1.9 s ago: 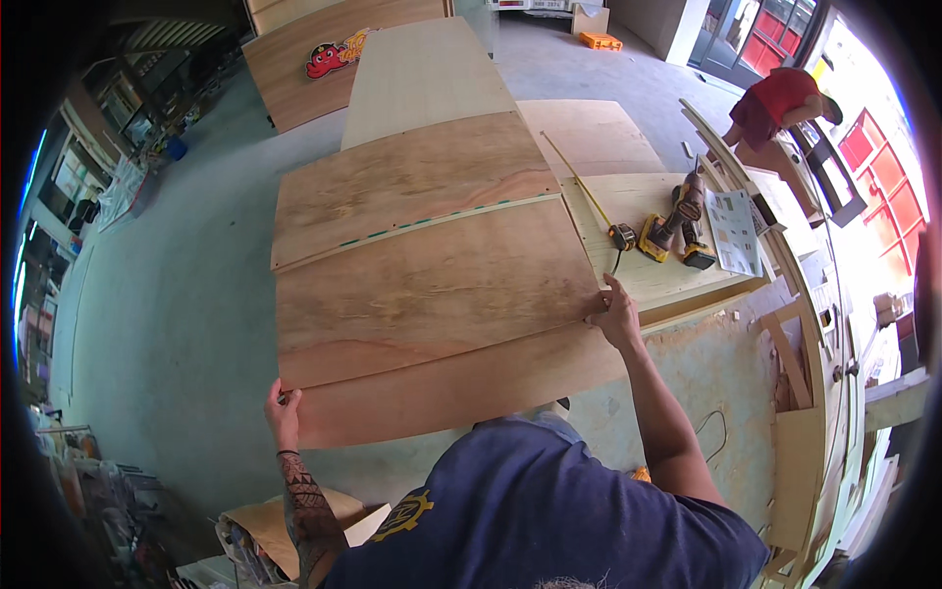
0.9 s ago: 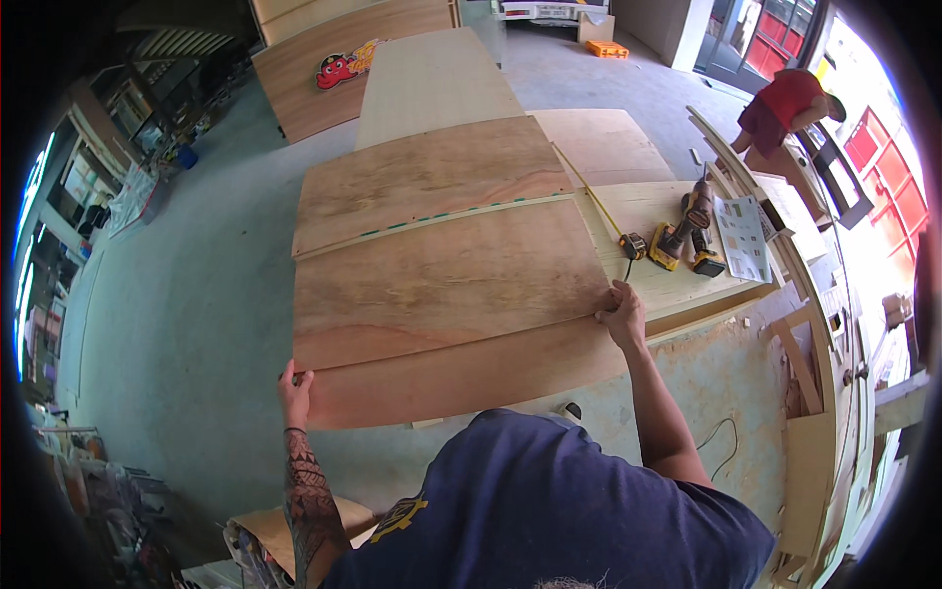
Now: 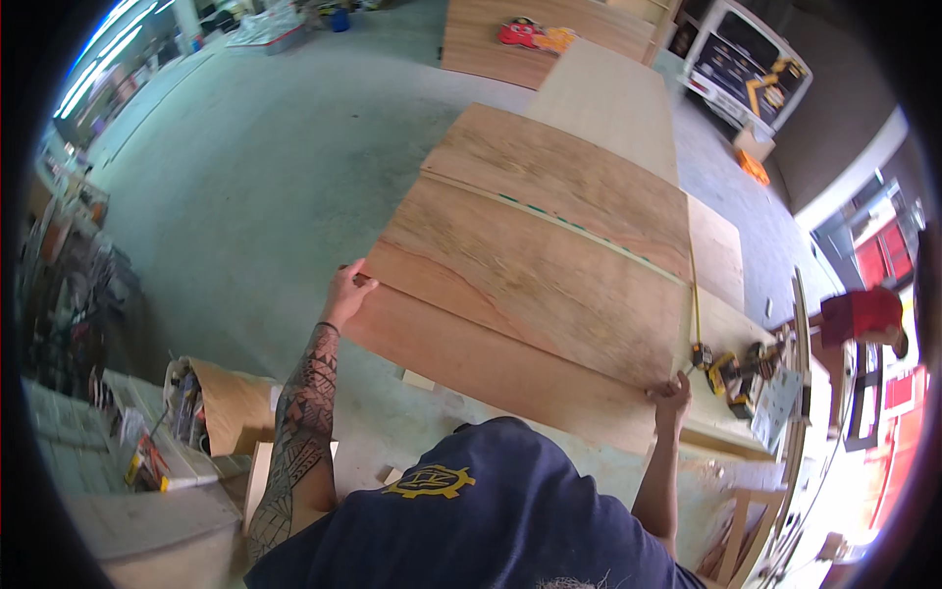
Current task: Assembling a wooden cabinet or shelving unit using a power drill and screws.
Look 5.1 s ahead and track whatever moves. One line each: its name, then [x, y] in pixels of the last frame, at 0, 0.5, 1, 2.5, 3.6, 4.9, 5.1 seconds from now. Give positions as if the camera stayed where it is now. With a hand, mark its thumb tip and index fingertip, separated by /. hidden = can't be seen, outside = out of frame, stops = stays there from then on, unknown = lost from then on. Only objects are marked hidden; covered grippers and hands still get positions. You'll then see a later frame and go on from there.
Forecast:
wide plywood panel: [530, 280] [550, 281] [563, 287] [557, 271] stops
narrow plywood board: hidden hidden hidden [805, 394] [810, 404] [839, 370] [840, 367]
long thin wooden strip: hidden hidden hidden [803, 417] [806, 391] [815, 392] [831, 389]
long thin wooden strip: hidden hidden hidden [801, 411] [801, 389] [811, 390] [829, 386]
left hand: [373, 283]/[360, 260] [367, 270]/[362, 252] [360, 262]/[350, 245] [748, 436]/[748, 434] [778, 456]/[774, 450] [803, 443]/[801, 429] [801, 443]/[800, 427]
right hand: [650, 394]/[677, 372] [641, 385]/[673, 366] [640, 385]/[666, 377] [783, 468]/[795, 468] [790, 470]/[797, 466] [801, 461]/[808, 452] [805, 461]/[813, 450]

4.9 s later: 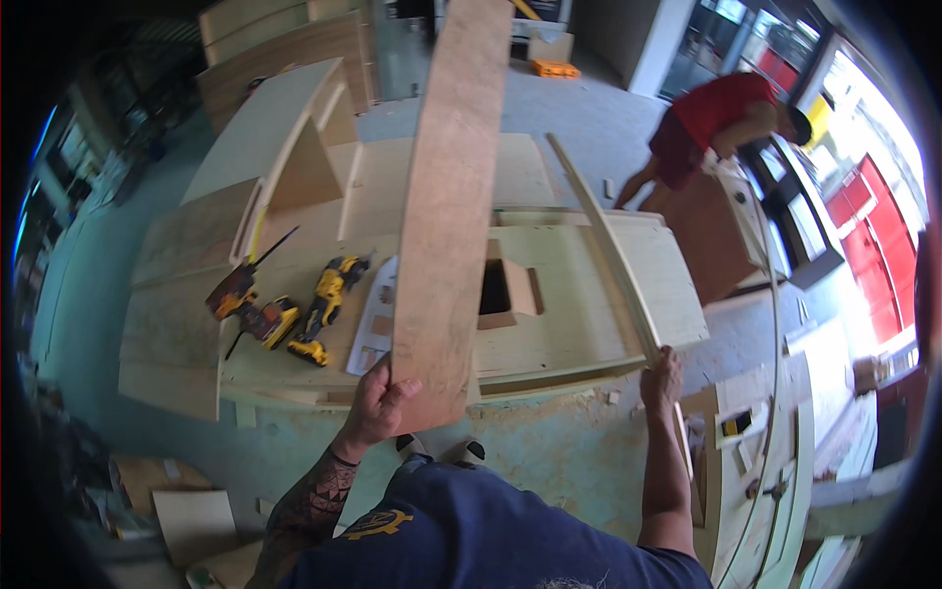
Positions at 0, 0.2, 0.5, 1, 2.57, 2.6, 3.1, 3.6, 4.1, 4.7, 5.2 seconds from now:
narrow plywood board: [449, 214] [402, 213] [226, 231] [63, 426] [202, 338] [204, 340] [221, 337] [225, 331] [194, 335] stops
long thin wooden strip: [618, 258] [643, 239] [622, 111] [189, 308] [204, 384] [204, 384] [203, 375] [203, 370] [190, 374] [190, 371] [195, 368]
long thin wooden strip: [624, 258] [649, 237] [639, 106] [203, 295] [212, 390] stops
left hand: [414, 381]/[420, 354] [384, 385]/[387, 355] [265, 411]/[259, 382] [125, 490]/[124, 485] [128, 364]/[131, 352] [129, 364]/[131, 350] [135, 346]/[134, 339] [136, 338]/[137, 343] stops
right hand: [655, 371]/[663, 351] [661, 369]/[672, 345] [618, 371]/[642, 335] [283, 434]/[277, 403] [264, 339]/[285, 339] [272, 341]/[292, 340] [283, 374]/[296, 370] [267, 371]/[274, 376] [291, 387]/[302, 377] [324, 389]/[319, 366] [357, 405]/[348, 388]

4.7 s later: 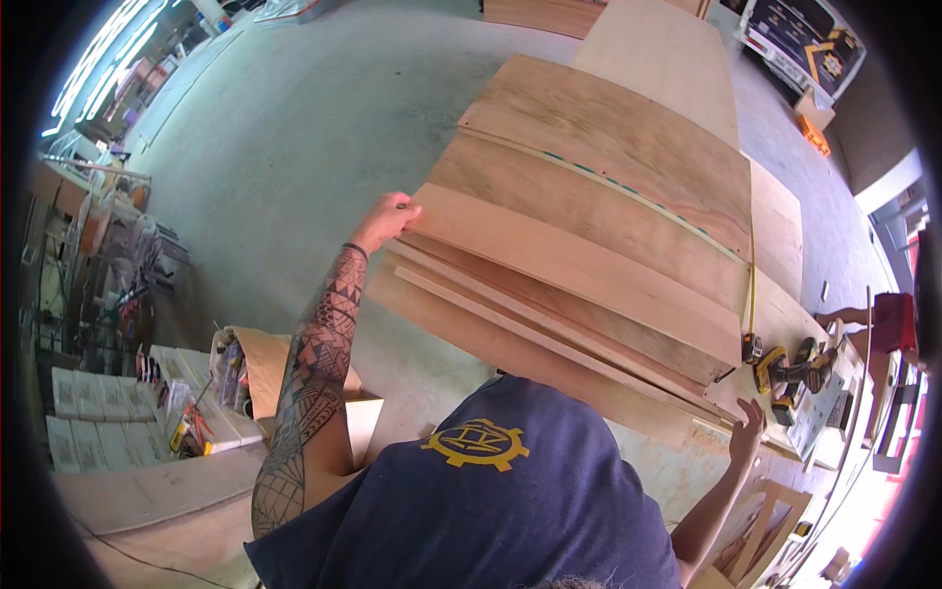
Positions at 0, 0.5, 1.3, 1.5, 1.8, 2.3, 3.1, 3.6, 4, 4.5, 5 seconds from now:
narrow plywood board: [586, 269] [582, 268] [581, 279] [583, 291] [580, 292] [575, 286] [588, 296] [587, 296] [587, 298] [583, 293] [585, 309]
left hand: [421, 209]/[415, 211] [416, 208]/[414, 209] [417, 217]/[411, 217] [423, 221]/[416, 208] [421, 226]/[415, 211] [408, 248]/[409, 228] [427, 254]/[427, 240] stops
right hand: [742, 425]/[749, 404] [753, 446]/[753, 429] [731, 368]/[730, 373] [722, 393]/[725, 394] [721, 395]/[723, 397] [721, 402]/[725, 401] [725, 422]/[734, 408] [730, 421]/[740, 407] [724, 422]/[737, 407] [726, 423]/[737, 409] [724, 421]/[727, 417]

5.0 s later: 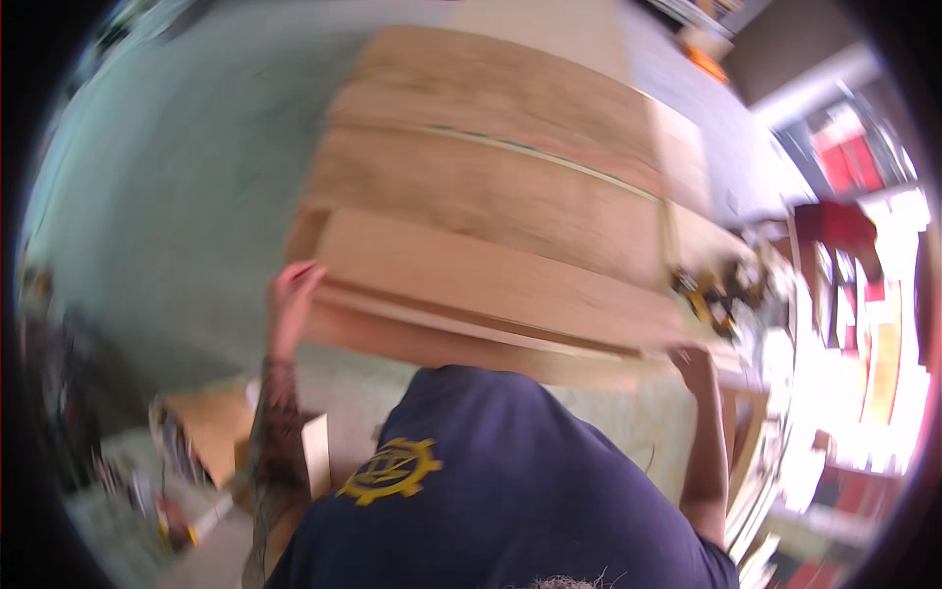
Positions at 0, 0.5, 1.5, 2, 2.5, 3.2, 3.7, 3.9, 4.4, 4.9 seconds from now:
red and yellow cordless drill: [729, 287] [729, 287] [718, 280] [748, 281] [575, 173] [463, 142] [387, 292] [352, 288] [289, 249] [324, 216]
small dark screw: hidden hidden hidden hidden hidden [573, 272] [585, 201] [545, 192] [507, 182] [507, 168]
left hand: [317, 270]/[316, 267] [312, 235]/[307, 226] [733, 296]/[724, 275] [763, 300]/[757, 288] [600, 183]/[583, 171] [491, 153]/[481, 160] [424, 299]/[413, 294] [391, 304]/[380, 277] [316, 268]/[309, 252] [347, 233]/[339, 235]
right hand: [672, 353]/[675, 347] [726, 347]/[728, 344] [770, 298]/[768, 296] [774, 294]/[771, 294] [805, 306]/[801, 303] [584, 284]/[583, 277] [614, 221]/[600, 210] [574, 200]/[559, 192] [512, 187]/[498, 176] [507, 189]/[488, 189]

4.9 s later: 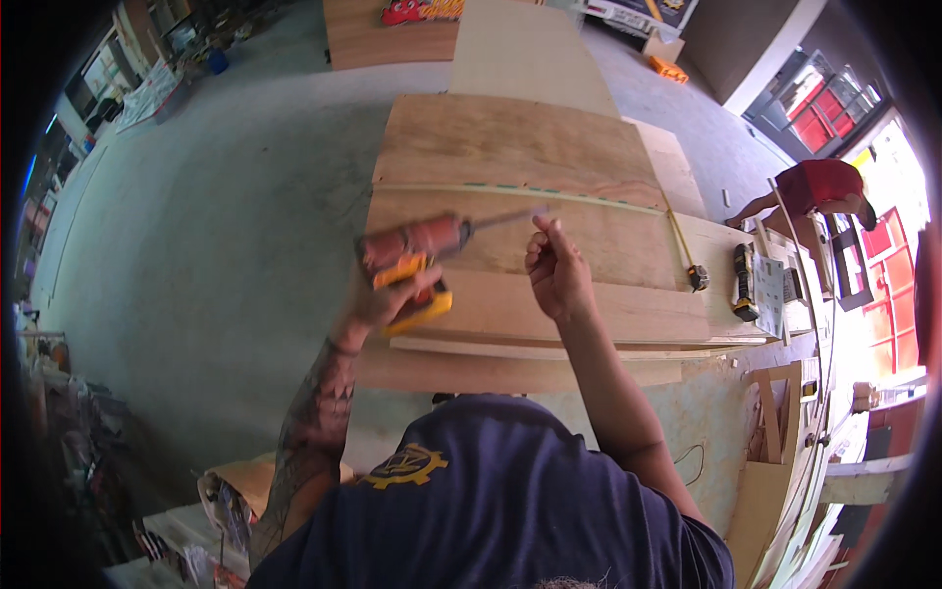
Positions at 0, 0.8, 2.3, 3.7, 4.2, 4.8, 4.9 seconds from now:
narrow plywood board: [523, 309] [548, 308] [555, 313] stops
red and yellow cordless drill: [412, 261] [416, 196] stops
small dark screw: [549, 209] [489, 117] stops
left hand: [435, 272]/[425, 275] [421, 228]/[408, 210] [398, 329]/[396, 320] [404, 332]/[397, 324] [405, 329]/[397, 324] stops
right hand: [554, 225]/[538, 227] [496, 335]/[510, 268] [502, 342]/[510, 269] [502, 341]/[510, 267] [501, 342]/[508, 267] [487, 345]/[478, 285] [465, 348]/[445, 305]

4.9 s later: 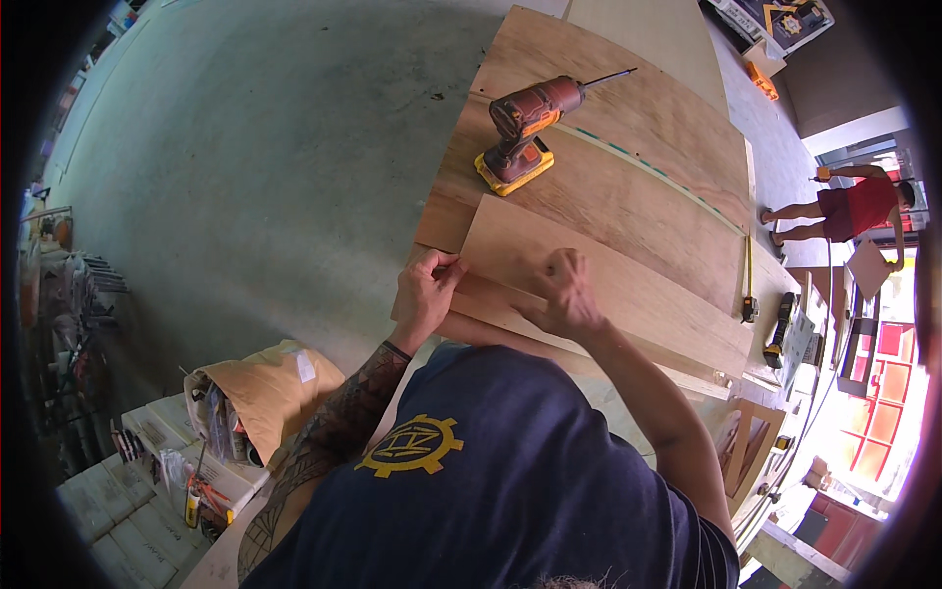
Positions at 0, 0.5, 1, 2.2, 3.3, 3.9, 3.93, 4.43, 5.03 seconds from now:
narrow plywood board: [614, 290] [611, 288] [616, 288] [617, 300] [618, 302] [619, 302] [619, 302] [620, 302] [639, 301]
red and yellow cordless drill: [525, 127] [525, 127] [525, 127] [315, 308] [382, 269] [397, 271] [397, 271] [399, 276] [370, 270]
small dark screw: [631, 69] [631, 69] [631, 69] [490, 252] [509, 257] [498, 259] [497, 260] [488, 263] [476, 266]
left hand: [464, 263]/[455, 264] [459, 273]/[454, 265] [459, 269]/[453, 262] [339, 324]/[329, 302] [411, 293]/[388, 263] [420, 294]/[396, 267] [421, 294]/[396, 267] [429, 294]/[408, 269] [402, 290]/[385, 279]
right hand: [524, 307]/[520, 256] [512, 295]/[494, 267] [513, 302]/[495, 268] [515, 295]/[490, 268] [507, 295]/[484, 266] [510, 295]/[488, 267] [510, 295]/[488, 267] [513, 293]/[489, 265] [528, 283]/[539, 241]

